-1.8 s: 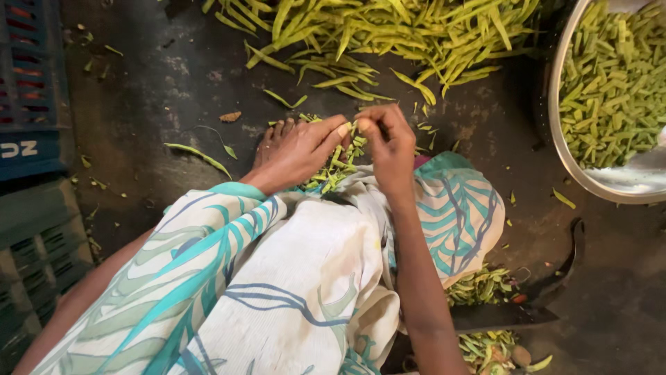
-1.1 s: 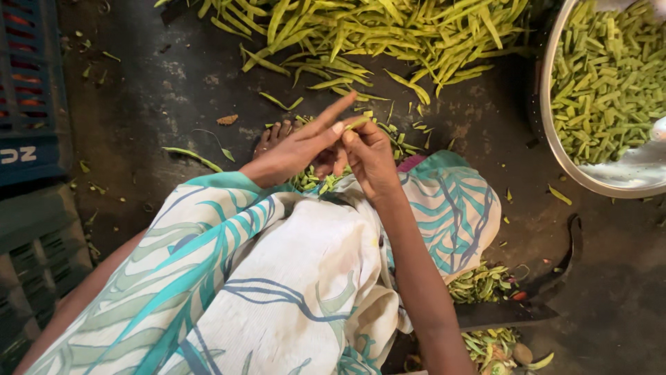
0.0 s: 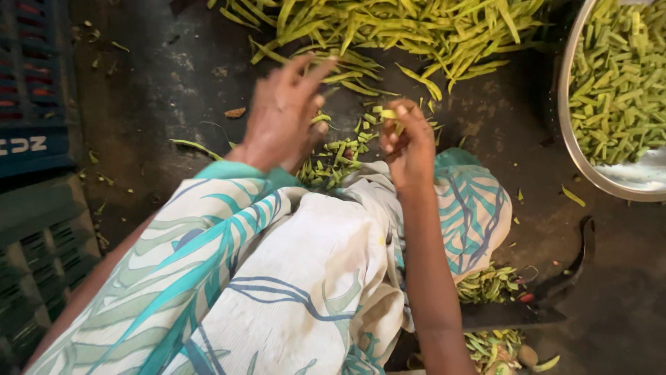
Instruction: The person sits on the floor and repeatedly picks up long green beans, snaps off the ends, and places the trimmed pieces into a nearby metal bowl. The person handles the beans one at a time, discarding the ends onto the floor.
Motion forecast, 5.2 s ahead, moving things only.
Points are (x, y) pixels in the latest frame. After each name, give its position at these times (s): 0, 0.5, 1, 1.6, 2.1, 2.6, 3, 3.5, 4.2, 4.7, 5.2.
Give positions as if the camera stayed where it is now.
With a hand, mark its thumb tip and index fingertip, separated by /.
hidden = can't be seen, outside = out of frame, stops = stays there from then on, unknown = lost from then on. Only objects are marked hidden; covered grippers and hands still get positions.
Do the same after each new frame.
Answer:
green cluster bean: hidden (331, 121) (342, 128) (376, 132) hidden hidden hidden hidden hidden hidden hidden
short curved green bean: (279, 92) (279, 92) (279, 92) (321, 105) (346, 113) (347, 119) (341, 126) (369, 116) (345, 125) (405, 105) hidden
left hand: (319, 113)/(327, 75) (326, 126)/(314, 120) (335, 133)/(331, 134) (319, 86)/(326, 80) (328, 119)/(327, 110) (335, 124)/(334, 119) (329, 131)/(327, 127) (334, 107)/(349, 106) (342, 132)/(331, 131) (347, 146)/(362, 132) (323, 94)/(321, 84)
right hand: (402, 109)/(396, 107) (351, 134)/(354, 112) (349, 139)/(344, 129) (396, 111)/(386, 105) (368, 123)/(369, 100) (358, 127)/(360, 117) (353, 142)/(348, 123) (382, 107)/(382, 100) (352, 127)/(355, 119) (413, 110)/(404, 103) (408, 102)/(401, 118)

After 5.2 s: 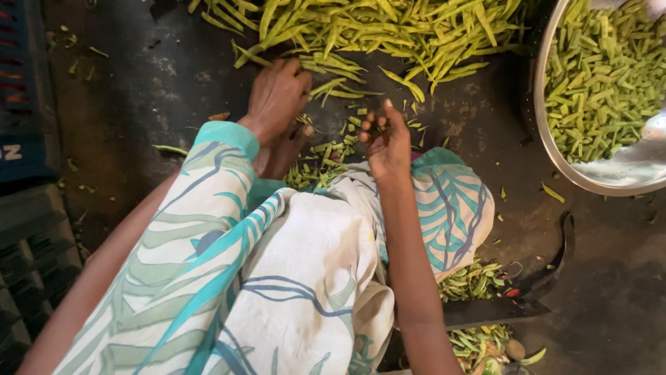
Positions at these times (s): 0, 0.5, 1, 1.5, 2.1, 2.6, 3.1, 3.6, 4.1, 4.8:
pale green cluster bean: hidden (331, 117) (354, 119) (330, 134) (417, 100) hidden hidden hidden hidden hidden
green cluster bean: hidden (348, 99) (348, 99) (348, 99) (348, 99) (348, 99) (340, 106) (332, 112) (338, 113) (366, 108)
left hand: (306, 96)/(304, 87) (324, 127)/(321, 122) (321, 119)/(330, 102) (326, 134)/(319, 129) (331, 111)/(353, 109) (320, 155)/(336, 134) (315, 109)/(321, 99) (322, 113)/(318, 115) (324, 116)/(332, 104) (351, 112)/(354, 137)
right hand: (391, 103)/(384, 118) (336, 129)/(336, 118) (376, 111)/(371, 106) (333, 141)/(332, 132) (421, 92)/(403, 97) (571, 113)/(553, 74) (342, 107)/(347, 96) (333, 117)/(335, 110) (359, 111)/(360, 108) (378, 117)/(379, 106)

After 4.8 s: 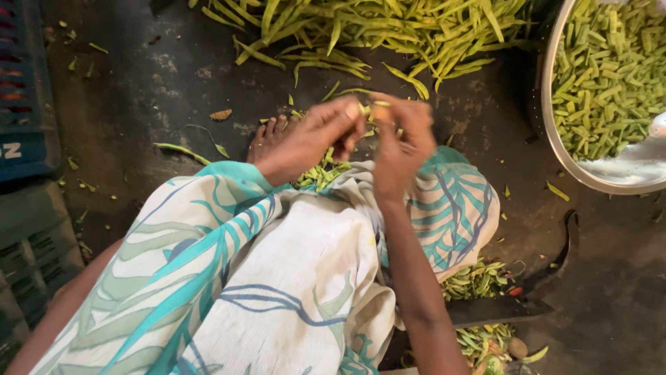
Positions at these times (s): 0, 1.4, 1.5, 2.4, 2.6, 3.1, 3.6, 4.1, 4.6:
curved yellow-green bean: (410, 79) (336, 99) (359, 102) (329, 119) (401, 85) (336, 126) (422, 81) (332, 130) (412, 78)
left hand: (354, 110)/(357, 136) (324, 101)/(332, 120) (336, 121)/(345, 138) (316, 128)/(319, 123) (327, 93)/(339, 111) (322, 133)/(327, 130) (322, 113)/(339, 104) (325, 134)/(322, 137) (329, 105)/(341, 104)
right hand: (382, 116)/(382, 103) (345, 105)/(346, 98) (375, 87)/(373, 82) (336, 130)/(335, 117) (407, 93)/(398, 86) (342, 121)/(341, 117) (420, 81)/(405, 79) (340, 124)/(339, 117) (408, 87)/(394, 82)

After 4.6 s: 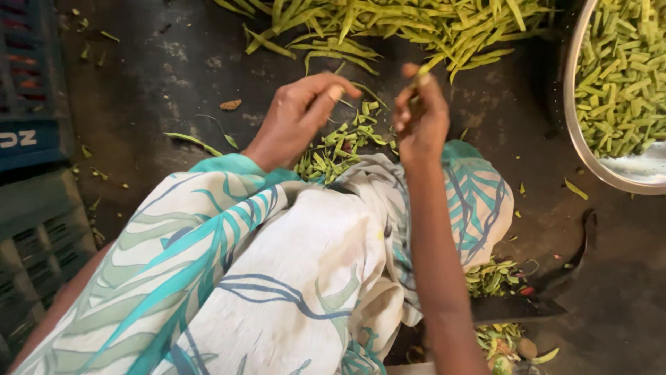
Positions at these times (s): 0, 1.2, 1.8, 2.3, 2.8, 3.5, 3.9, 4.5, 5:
curved yellow-green bean: (426, 69) (360, 109) hidden hidden hidden hidden hidden hidden hidden
long green cluster bean: hidden hidden hidden (355, 78) (350, 98) (384, 108) (351, 112) (359, 105) (353, 107)
left hand: (339, 96)/(351, 95) (324, 96)/(327, 85) (320, 67)/(344, 43) (326, 84)/(335, 78) (344, 104)/(342, 95) (372, 101)/(367, 114) (347, 112)/(347, 113) (344, 116)/(353, 97) (342, 113)/(342, 112)
right hand: (422, 78)/(407, 73) (369, 105)/(372, 95) (363, 115)/(369, 99) (389, 102)/(380, 86) (353, 118)/(356, 104) (409, 84)/(403, 78) (359, 121)/(361, 112) (377, 100)/(378, 97) (355, 113)/(358, 105)

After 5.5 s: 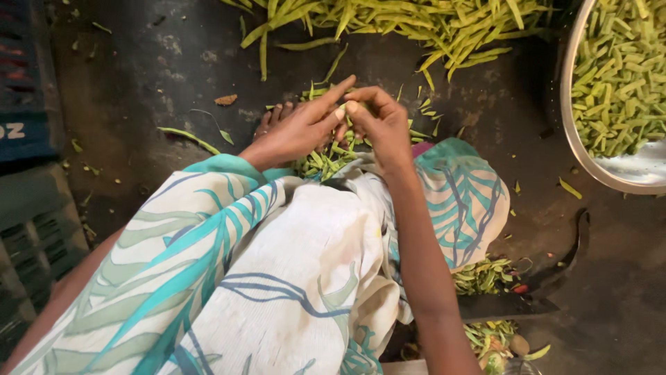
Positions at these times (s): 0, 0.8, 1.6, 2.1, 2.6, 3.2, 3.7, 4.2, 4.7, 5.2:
green cluster bean: hidden (334, 102) (340, 92) (395, 86) (340, 92) hidden hidden hidden hidden hidden
long straight green bean: hidden (340, 92) (340, 92) (340, 92) (338, 92) (336, 93) (372, 72) (346, 93) (396, 97) (339, 112)
left hand: (341, 115)/(354, 84) (336, 151)/(344, 142) (325, 111)/(327, 105) (349, 138)/(364, 123) (330, 112)/(331, 104) (310, 112)/(307, 96) (314, 85)/(318, 74) (320, 116)/(315, 106) (329, 162)/(342, 149) (330, 117)/(329, 115)

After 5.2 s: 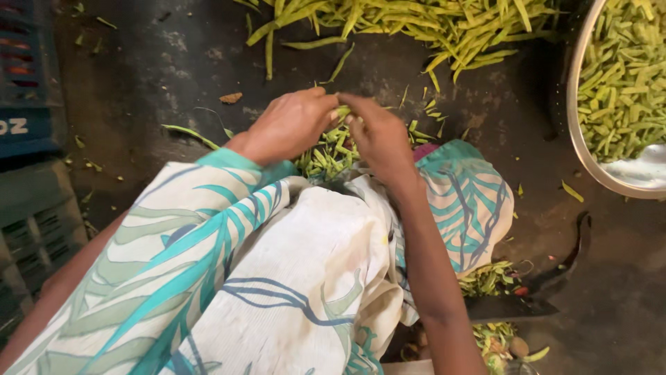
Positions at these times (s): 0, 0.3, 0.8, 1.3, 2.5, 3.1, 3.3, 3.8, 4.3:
long straight green bean: (342, 110) (362, 94) (304, 133) (295, 115) (339, 114) hidden hidden hidden hidden
left hand: (333, 115)/(332, 113) (334, 100)/(334, 114) (291, 151)/(296, 137) (289, 112)/(294, 103) (330, 119)/(327, 109) (335, 122)/(333, 110) (332, 145)/(341, 120) (310, 94)/(326, 79) (324, 109)/(325, 96)
right hand: (349, 121)/(345, 102) (375, 94)/(369, 101) (305, 135)/(312, 125) (316, 123)/(316, 126) (350, 129)/(349, 119) (386, 116)/(381, 104) (665, 104)/outside (347, 112)/(347, 101) (362, 101)/(364, 87)

